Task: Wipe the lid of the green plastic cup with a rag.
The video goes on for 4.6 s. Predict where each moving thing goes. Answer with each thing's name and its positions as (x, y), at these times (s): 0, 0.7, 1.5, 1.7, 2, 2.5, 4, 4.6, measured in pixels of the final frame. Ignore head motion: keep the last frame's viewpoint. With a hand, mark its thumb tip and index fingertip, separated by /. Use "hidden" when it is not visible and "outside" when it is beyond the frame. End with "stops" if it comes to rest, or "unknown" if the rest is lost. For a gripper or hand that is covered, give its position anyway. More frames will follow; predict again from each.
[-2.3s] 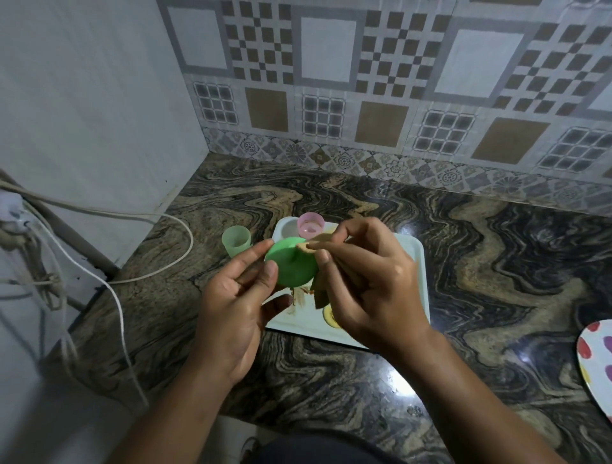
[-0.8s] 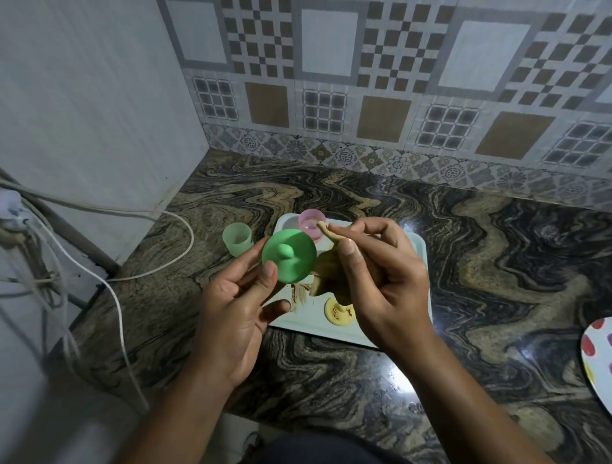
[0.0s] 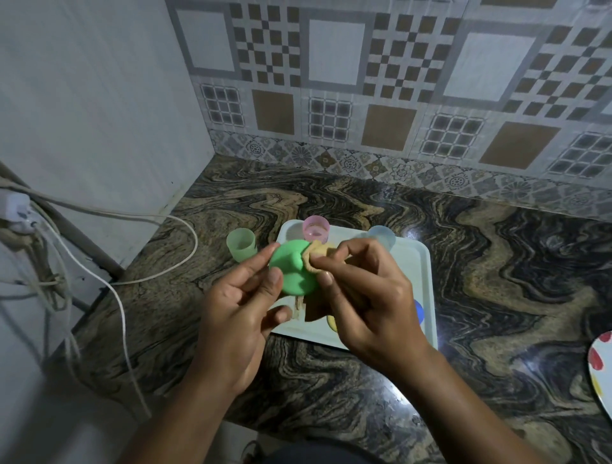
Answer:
green plastic lid: (295, 267) (306, 275) (296, 268) (299, 276) (305, 273) (309, 284) (250, 284) (250, 273)
tan rag: (318, 277) (322, 254) (320, 282) (323, 283) (330, 285) (329, 258) (278, 292) (279, 287)
left hand: (279, 274)/(282, 245) (289, 277)/(293, 248) (280, 272)/(284, 249) (293, 285)/(293, 251) (284, 274)/(287, 252) (297, 283)/(294, 258) (233, 292)/(234, 266) (233, 279)/(234, 253)
right hand: (329, 268)/(317, 253) (331, 252)/(322, 239) (332, 264)/(319, 252) (327, 267)/(317, 255) (333, 258)/(320, 242) (335, 266)/(326, 254) (281, 269)/(272, 252) (281, 269)/(265, 263)

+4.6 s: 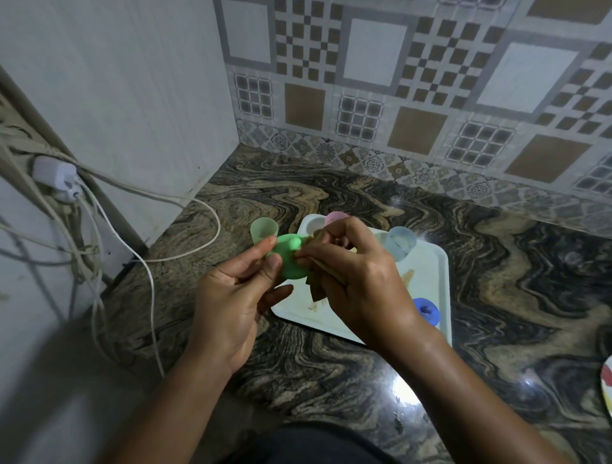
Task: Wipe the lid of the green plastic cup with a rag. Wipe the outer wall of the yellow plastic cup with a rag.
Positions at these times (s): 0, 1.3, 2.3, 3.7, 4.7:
green plastic lid: (291, 256) (310, 257) (320, 269) (304, 277) (260, 222)
tan rag: (317, 273) (340, 276) (349, 285) (330, 287) (282, 213)
left hand: (276, 261)/(275, 237) (286, 255)/(295, 235) (304, 274)/(308, 243) (289, 275)/(297, 262) (257, 221)/(254, 214)
right hand: (319, 256)/(305, 249) (341, 247)/(334, 236) (350, 266)/(341, 258) (327, 266)/(318, 249) (293, 220)/(284, 215)

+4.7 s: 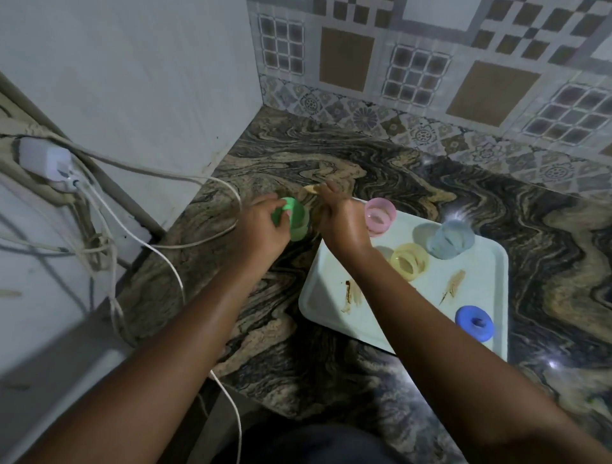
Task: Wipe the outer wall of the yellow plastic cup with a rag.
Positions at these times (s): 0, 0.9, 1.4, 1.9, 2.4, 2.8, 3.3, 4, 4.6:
tan rag: (316, 203) (344, 205) (455, 276) (475, 304) (477, 286) (506, 318) (512, 325) (516, 317) (495, 300)
yellow plastic cup: (409, 261) (409, 261) (409, 261) (414, 263) (461, 267) (470, 284) (475, 297) (485, 306) (460, 306)
left hand: (286, 211)/(282, 202) (302, 216)/(295, 193) (390, 274)/(398, 249) (403, 270)/(408, 268) (465, 282)/(446, 226) (477, 344)/(469, 238) (474, 361)/(473, 228) (479, 287)/(511, 264) (449, 274)/(481, 270)
right hand: (329, 213)/(318, 205) (362, 192)/(352, 193) (470, 268)/(458, 267) (490, 299)/(482, 289) (492, 273)/(484, 244) (494, 318)/(480, 274) (480, 349)/(493, 266) (445, 348)/(494, 273) (426, 353)/(500, 275)

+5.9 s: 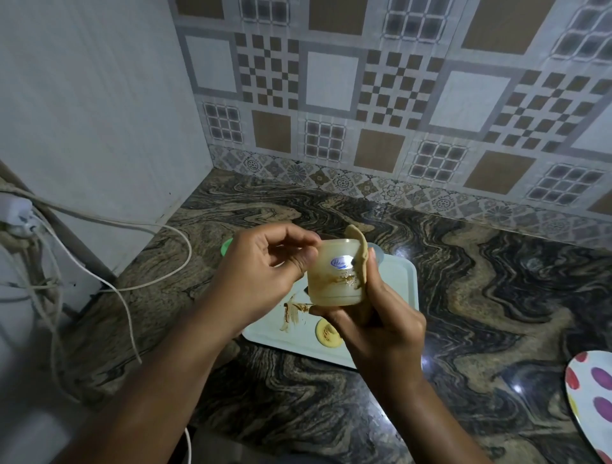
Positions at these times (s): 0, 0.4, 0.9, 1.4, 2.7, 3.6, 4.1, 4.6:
tan rag: (361, 266) (361, 266) (361, 252) (358, 247) (368, 244) (353, 244) (364, 240) (362, 244)
yellow plastic cup: (335, 273) (335, 268) (338, 257) (337, 260) (343, 251) (334, 257) (340, 248) (336, 251)
left hand: (318, 252)/(322, 244) (320, 244)/(325, 239) (325, 250)/(330, 229) (330, 238)/(335, 232) (326, 233)/(330, 223) (336, 232)/(341, 223) (345, 239)/(341, 212) (344, 229)/(345, 212)
right hand: (321, 304)/(369, 250) (316, 301)/(368, 247) (321, 290)/(366, 241) (321, 286)/(363, 240) (324, 280)/(374, 231) (319, 284)/(362, 236) (326, 278)/(372, 234) (320, 282)/(368, 233)

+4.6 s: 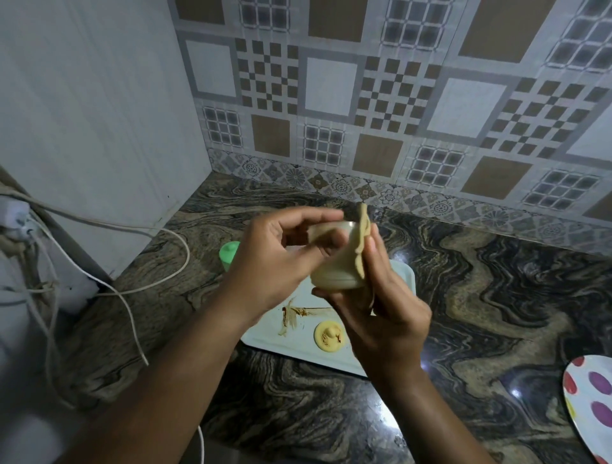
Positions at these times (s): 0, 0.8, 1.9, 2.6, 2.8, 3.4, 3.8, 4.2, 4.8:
tan rag: (361, 249) (383, 246) (380, 245) (378, 238) (385, 243) (385, 242) (375, 225) (383, 230) (373, 228)
yellow plastic cup: (336, 255) (352, 242) (349, 253) (349, 248) (353, 244) (355, 234) (348, 235) (354, 230) (345, 242)
left hand: (344, 234)/(344, 217) (330, 233)/(339, 213) (340, 232)/(342, 216) (346, 235)/(352, 215) (339, 220)/(347, 203) (336, 222)/(339, 201) (340, 225)/(345, 201) (334, 222)/(334, 206) (356, 223)/(350, 202)
right hand: (319, 286)/(367, 237) (336, 277)/(390, 226) (328, 282)/(387, 235) (328, 278)/(385, 234) (335, 279)/(395, 231) (343, 265)/(400, 216) (336, 264)/(380, 227) (339, 263)/(396, 221) (329, 271)/(382, 228)

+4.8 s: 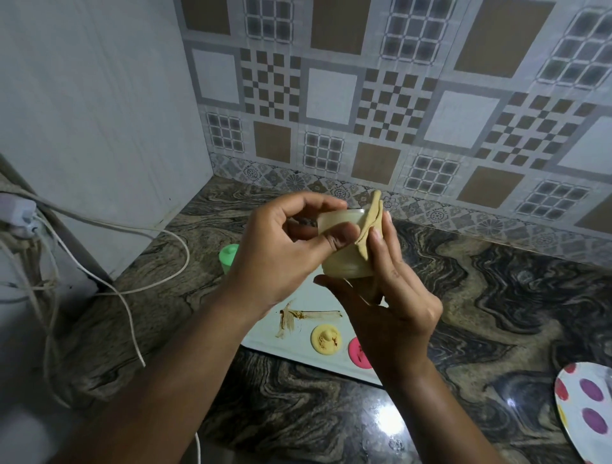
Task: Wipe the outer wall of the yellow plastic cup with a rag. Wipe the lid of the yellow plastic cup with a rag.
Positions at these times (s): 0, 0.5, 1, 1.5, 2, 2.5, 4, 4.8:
tan rag: (370, 232) (381, 234) (377, 242) (327, 260) (331, 300) (293, 298) (332, 296) (359, 345)
yellow plastic cup: (343, 244) (350, 244) (347, 242) (310, 220) (291, 209) (232, 253) (215, 294) (215, 294)
left hand: (354, 226)/(348, 206) (343, 218)/(345, 195) (335, 213)/(344, 197) (291, 207)/(293, 201) (268, 206)/(272, 199) (222, 259)/(222, 253) (290, 272)/(291, 264) (324, 336)/(331, 331)
right hand: (327, 272)/(378, 231) (331, 274)/(390, 231) (326, 275)/(387, 229) (332, 292)/(335, 263) (343, 299)/(339, 275) (306, 278)/(289, 279) (344, 278)/(329, 283) (369, 327)/(355, 327)

